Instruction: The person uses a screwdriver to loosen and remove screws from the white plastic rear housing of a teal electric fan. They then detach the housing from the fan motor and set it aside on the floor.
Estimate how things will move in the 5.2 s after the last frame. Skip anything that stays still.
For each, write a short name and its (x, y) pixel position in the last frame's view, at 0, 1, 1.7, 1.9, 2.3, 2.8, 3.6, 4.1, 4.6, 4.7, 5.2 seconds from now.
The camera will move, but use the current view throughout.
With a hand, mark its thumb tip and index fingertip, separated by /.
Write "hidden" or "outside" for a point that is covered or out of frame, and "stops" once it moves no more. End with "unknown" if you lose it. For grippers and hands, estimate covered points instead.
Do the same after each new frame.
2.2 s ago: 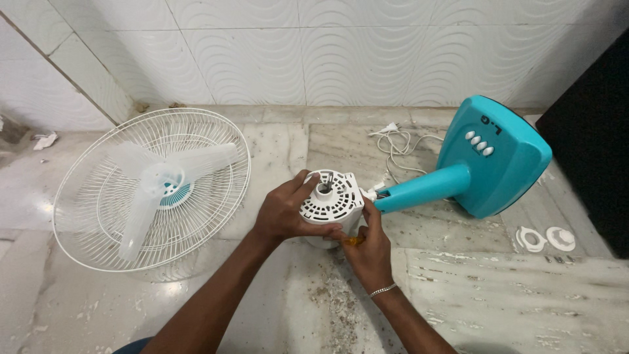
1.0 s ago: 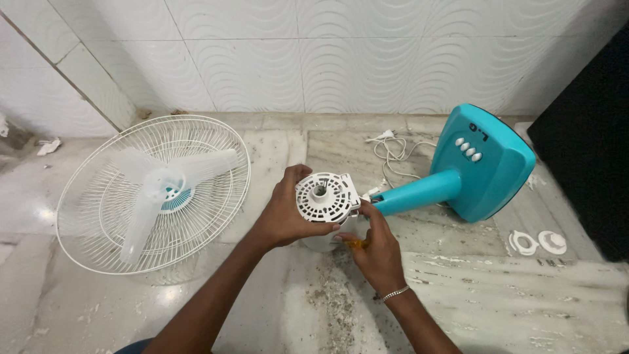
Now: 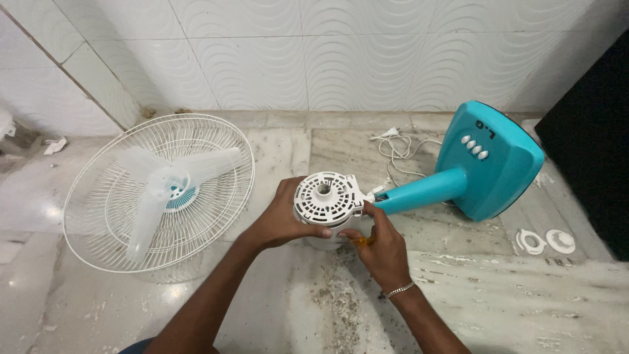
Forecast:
yellow screwdriver: (364, 241) (356, 229) (390, 164) (352, 161) (298, 150) (289, 162) (291, 161) (311, 166) (314, 162) (318, 158) (403, 200)
teal electric fan body: (438, 186) (437, 179) (439, 180) (430, 178) (401, 183) (387, 179) (396, 182) (390, 183) (396, 181) (397, 181) (418, 177)
left hand: (329, 238)/(311, 178) (338, 227)/(305, 162) (319, 226)/(297, 178) (317, 226)/(301, 181) (322, 241)/(302, 183) (322, 242)/(304, 184) (321, 240)/(306, 187) (320, 244)/(305, 185) (324, 225)/(303, 177) (325, 227)/(304, 172) (333, 249)/(319, 177)
right hand: (341, 233)/(361, 207) (343, 225)/(361, 206) (400, 186)/(410, 173) (376, 174)/(382, 160) (332, 152)/(338, 139) (318, 157)/(330, 149) (310, 150)/(319, 149) (332, 155)/(333, 157) (337, 151)/(337, 153) (342, 150)/(343, 150) (436, 202)/(433, 200)

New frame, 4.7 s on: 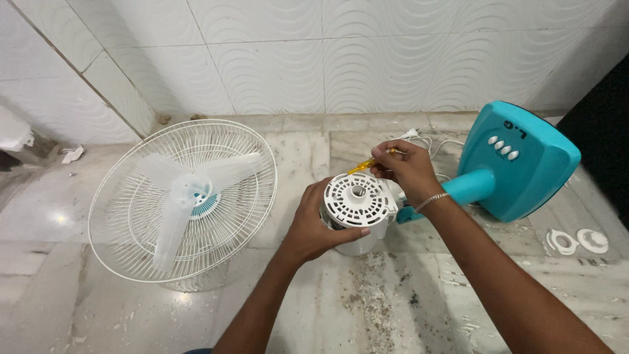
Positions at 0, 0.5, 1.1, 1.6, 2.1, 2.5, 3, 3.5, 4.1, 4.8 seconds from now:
white perforated motor cover: (358, 201) (373, 212) (378, 212) (437, 270) (417, 236) (419, 237) (477, 197) (476, 206) (606, 185) (577, 197)
yellow screwdriver: (366, 164) (452, 208) (461, 235) (477, 234) (460, 247) stops
teal electric fan body: (466, 189) (491, 185) (530, 191) (554, 190) (554, 190) (554, 190) (554, 190) (542, 175) (508, 187) (499, 170)
left hand: (366, 234)/(339, 177) (374, 256)/(355, 182) (393, 261)/(349, 184) (434, 328)/(406, 232) (426, 286)/(385, 197) (429, 288)/(386, 200) (394, 238)/(349, 180) (377, 210)/(368, 201) (365, 188)/(354, 194) (352, 193)/(342, 195)
right hand: (376, 154)/(376, 154) (479, 206)/(474, 205) (480, 234)/(478, 227) (466, 241)/(482, 230) (462, 227)/(470, 220) (460, 236)/(442, 228) (508, 218)/(502, 213) (499, 223)/(504, 213) (628, 225)/outside (593, 203)/(593, 208)

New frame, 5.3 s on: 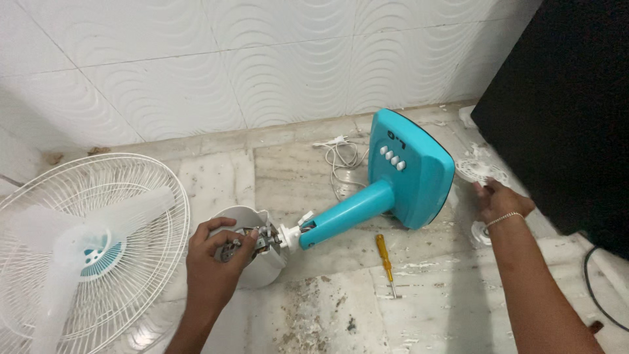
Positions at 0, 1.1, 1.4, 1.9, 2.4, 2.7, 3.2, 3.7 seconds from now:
white perforated motor cover: (481, 174) (468, 185) stops
yellow screwdriver: (385, 263) (385, 263) (385, 263) (385, 263) (385, 263) (385, 259) (389, 277) (389, 277)
teal electric fan body: (367, 202) (365, 199) (366, 200) (357, 205) (353, 208) (351, 207) (356, 209) (359, 206)
left hand: (255, 239)/(247, 243) (260, 232)/(250, 234) (261, 231)/(250, 234) (260, 242)/(250, 236) (250, 235)/(236, 232) (244, 235)/(234, 229) (252, 280)/(200, 208) (241, 297)/(218, 218)
right hand: (492, 181)/(500, 190) (530, 179)/(524, 173) (488, 184)/(477, 183) (392, 232)/(391, 219) (377, 254)/(383, 236) (388, 268)/(391, 251) (404, 215)/(440, 201) (402, 212)/(439, 190)

